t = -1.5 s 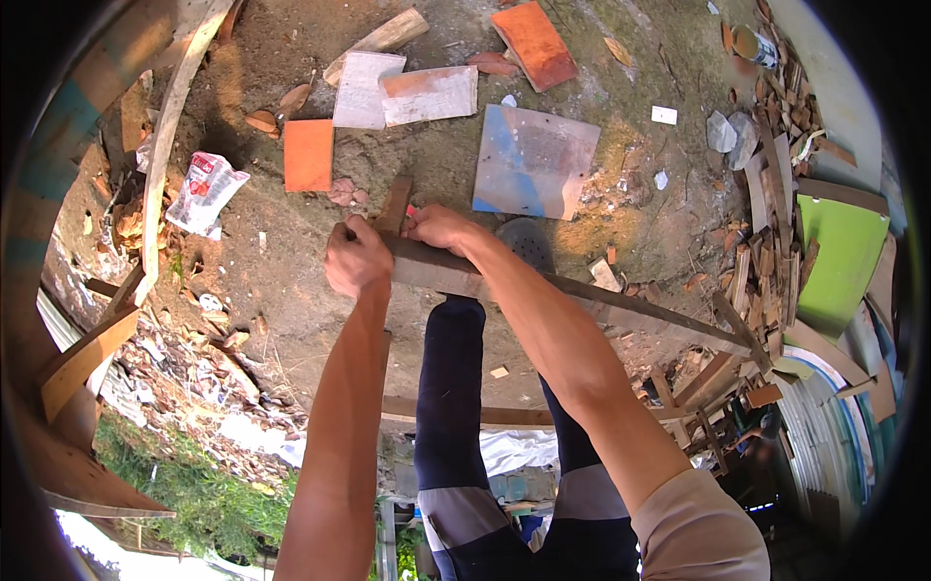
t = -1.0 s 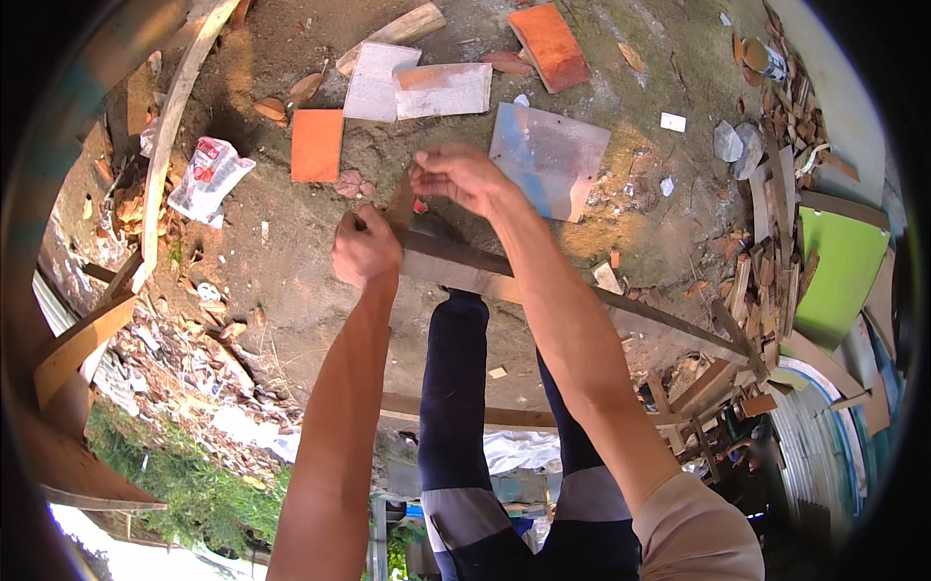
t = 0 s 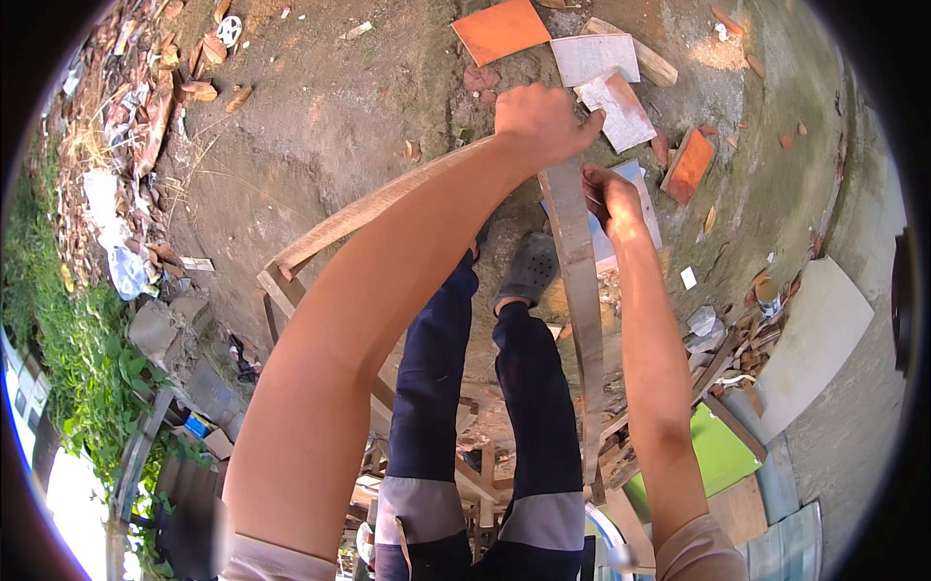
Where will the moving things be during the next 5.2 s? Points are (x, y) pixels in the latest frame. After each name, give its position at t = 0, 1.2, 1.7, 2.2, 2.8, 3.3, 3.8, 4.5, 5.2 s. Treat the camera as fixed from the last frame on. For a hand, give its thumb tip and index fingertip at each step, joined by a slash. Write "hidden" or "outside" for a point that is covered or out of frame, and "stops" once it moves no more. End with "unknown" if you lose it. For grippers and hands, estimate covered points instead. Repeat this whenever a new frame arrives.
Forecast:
long wooden beam: (585, 312) (590, 314) (579, 297) (571, 284) (592, 321) (563, 273) (582, 308) (583, 304) (652, 332)
left hand: (601, 125)/(548, 128) (585, 118)/(540, 124) (565, 116)/(532, 122) (555, 115)/(525, 123) (554, 116)/(524, 121) (552, 115)/(522, 119) (564, 122)/(526, 120) (575, 96)/(528, 113) (633, 238)/(624, 230)
right hand: (592, 175)/(584, 169) (545, 168)/(536, 174) (540, 154)/(535, 164) (525, 171)/(515, 169) (581, 155)/(573, 153) (535, 162)/(525, 159) (595, 202)/(588, 203) (577, 213)/(581, 218) (679, 233)/(636, 235)

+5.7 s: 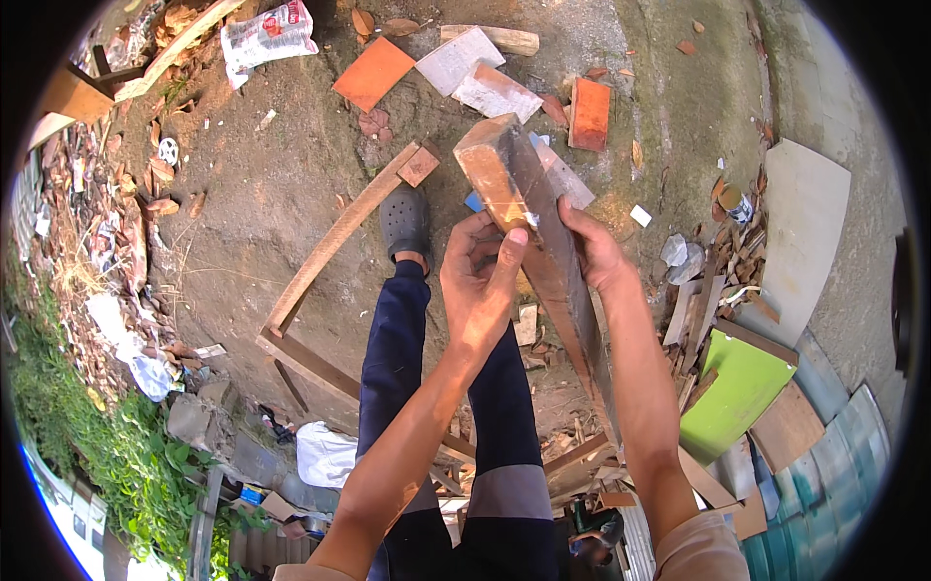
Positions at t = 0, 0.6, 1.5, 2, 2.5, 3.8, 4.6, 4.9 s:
long wooden beam: (560, 283) (547, 392) (583, 474) (690, 574) outside outside (465, 569) (469, 563)
left hand: (517, 232)/(501, 216) (378, 310)/(428, 269) outside/(395, 491) unknown
right hand: (560, 195)/(529, 209) (498, 312)/(489, 295) (556, 481)/(589, 455) (669, 536)/(696, 530) outside outside/(494, 577) (475, 574)/(471, 575) (484, 565)/(490, 565)

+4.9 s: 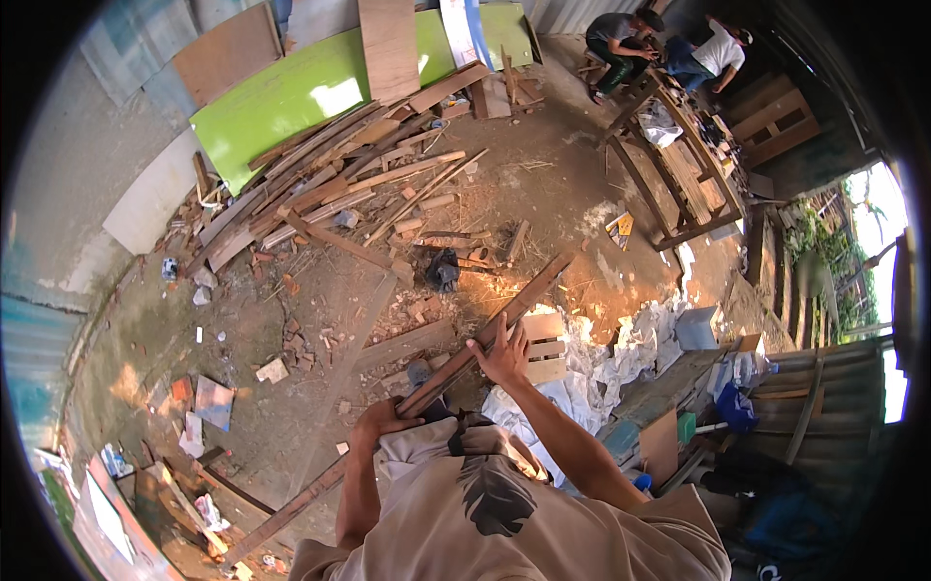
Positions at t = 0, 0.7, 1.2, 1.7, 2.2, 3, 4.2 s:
long wooden beam: (433, 388) (458, 379) (471, 369) (461, 393) (439, 400) (426, 422) (426, 412)
machete with wooden handle: hidden hidden hidden hidden hidden (433, 251) (457, 251)
left hand: (421, 425)/(404, 404) (455, 428)/(431, 425) (481, 429)/(455, 431) (481, 432)/(470, 439) (457, 429)/(450, 438) (426, 378)/(410, 391) (412, 354)/(406, 372)
right hand: (469, 344)/(505, 313) (534, 253)/(512, 206) (494, 252)/(472, 232) (451, 304)/(428, 295) (417, 322)/(400, 307) (439, 288)/(434, 276) (485, 265)/(489, 259)

